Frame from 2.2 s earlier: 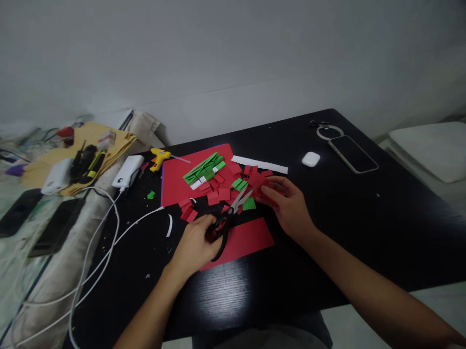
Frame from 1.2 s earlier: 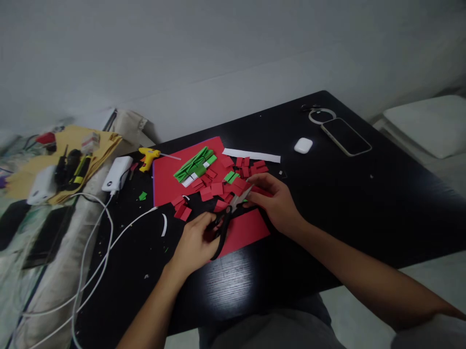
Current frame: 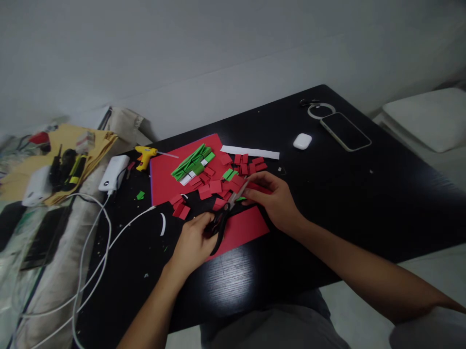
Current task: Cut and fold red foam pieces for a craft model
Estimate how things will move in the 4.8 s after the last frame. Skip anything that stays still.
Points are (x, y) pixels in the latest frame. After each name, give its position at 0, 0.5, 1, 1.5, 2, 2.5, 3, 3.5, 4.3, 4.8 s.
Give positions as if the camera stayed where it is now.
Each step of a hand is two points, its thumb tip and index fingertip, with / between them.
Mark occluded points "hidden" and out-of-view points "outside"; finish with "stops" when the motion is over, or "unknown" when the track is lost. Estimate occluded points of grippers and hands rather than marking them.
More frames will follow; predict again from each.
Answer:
black-handled scissors: (226, 207) (226, 207) (226, 207) (226, 207) (226, 207) (218, 202) (202, 202) (217, 207) (217, 212) (199, 198)
red foam piece: (242, 185) (242, 186) (242, 186) (243, 186) (243, 187) (240, 197) (226, 209) (232, 221) (227, 217) (225, 215)
left hand: (220, 227)/(218, 232) (220, 227)/(216, 232) (219, 227)/(216, 233) (218, 227)/(216, 232) (217, 228)/(215, 233) (223, 225)/(210, 229) (223, 220)/(215, 215) (232, 233)/(223, 226) (227, 228)/(214, 230) (222, 220)/(216, 219)
right hand: (241, 191)/(248, 182) (243, 187)/(247, 182) (242, 188)/(248, 182) (243, 187)/(247, 183) (242, 187)/(247, 183) (243, 202)/(240, 188) (235, 214)/(234, 207) (226, 234)/(225, 217) (227, 214)/(230, 210) (228, 220)/(231, 218)

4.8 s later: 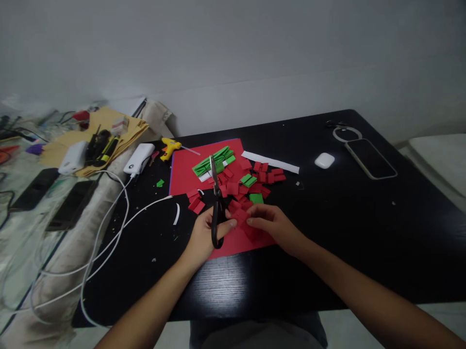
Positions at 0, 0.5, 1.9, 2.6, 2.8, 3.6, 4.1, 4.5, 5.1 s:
black-handled scissors: (218, 196) (211, 194) (240, 214) stops
red foam piece: (241, 216) (239, 224) (260, 193) stops
left hand: (238, 220)/(230, 219) (235, 220)/(226, 217) (226, 235)/(223, 235) (228, 232)/(222, 234) (228, 232)/(222, 235) (228, 232)/(223, 235) (228, 232)/(220, 235) stops
right hand: (245, 222)/(247, 220) (242, 231)/(245, 227) (262, 195)/(264, 193) (261, 196)/(262, 194) stops

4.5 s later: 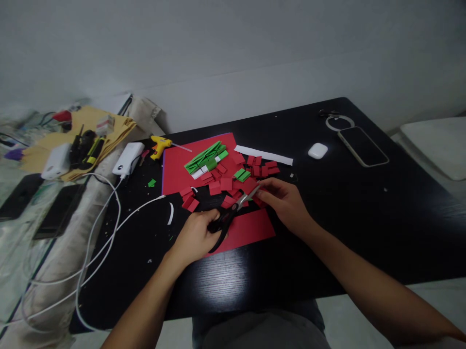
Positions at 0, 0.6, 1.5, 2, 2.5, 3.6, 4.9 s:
black-handled scissors: (234, 208) (234, 208) (222, 190) (227, 195) stops
red foam piece: (252, 187) (252, 187) (252, 198) (246, 221) (242, 220) (237, 214) (220, 240)
left hand: (224, 226)/(213, 232) (223, 226)/(213, 231) (215, 209)/(214, 207) (217, 211)/(214, 205) (218, 212)/(216, 205) (231, 218)/(234, 221) (224, 213)/(229, 215)
right hand: (254, 191)/(255, 189) (254, 192)/(254, 190) (252, 189)/(247, 187) (257, 215)/(256, 204) (248, 218)/(234, 216) (244, 212)/(242, 213) (226, 256)/(230, 255)

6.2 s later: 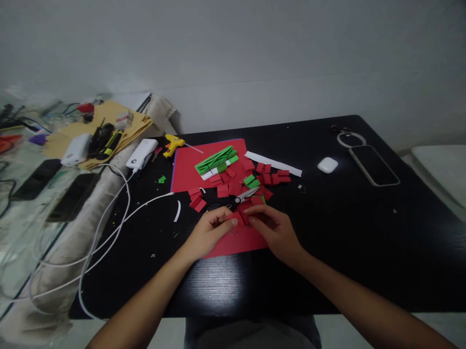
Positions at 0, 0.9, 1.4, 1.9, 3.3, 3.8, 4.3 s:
red foam piece: (242, 215) (235, 223) (235, 223) (241, 223) (243, 215) stops
right hand: (249, 218)/(246, 215) (242, 228)/(243, 218) (241, 228)/(244, 221) (243, 229)/(250, 213) (243, 224)/(251, 208) (242, 224)/(249, 216) (242, 220)/(249, 229)

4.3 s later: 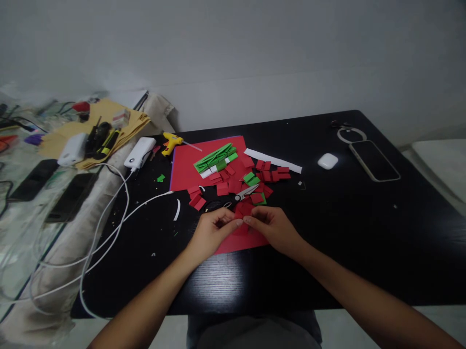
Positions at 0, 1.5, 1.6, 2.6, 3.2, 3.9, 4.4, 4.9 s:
red foam piece: (243, 212) (243, 212) (243, 212) (240, 221) (237, 220) stops
left hand: (244, 221)/(238, 226) (241, 219)/(237, 222) (241, 220)/(236, 222) (242, 222)/(238, 226) (239, 217)/(235, 215) (242, 224)/(240, 220) (247, 225)/(239, 220) (245, 225)/(241, 226)
right hand: (242, 218)/(249, 226) (242, 216)/(246, 223) (242, 217)/(247, 223) (244, 216)/(247, 216) (241, 217)/(247, 228) (240, 220)/(242, 223) stops

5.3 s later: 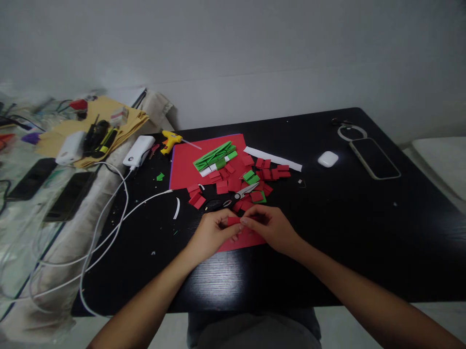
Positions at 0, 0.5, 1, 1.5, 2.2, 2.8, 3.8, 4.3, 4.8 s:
red foam piece: (236, 222) (241, 218) (240, 218) (241, 217) (239, 214) (242, 212) (246, 219) (252, 222) (252, 222)
left hand: (245, 225)/(241, 228) (243, 218)/(240, 226) (238, 214)/(237, 220) (238, 217)/(235, 221) (240, 220)/(239, 208) (236, 216)/(238, 214) (242, 229)/(248, 221) (241, 226)/(248, 220) (225, 209)/(228, 205)
right hand: (240, 219)/(242, 223) (240, 220)/(241, 218) (241, 221)/(243, 214) (241, 221)/(243, 212) (244, 212)/(246, 207) (244, 213)/(246, 207) (252, 201)/(252, 199) (313, 147)/(313, 142) (336, 141)/(337, 136)

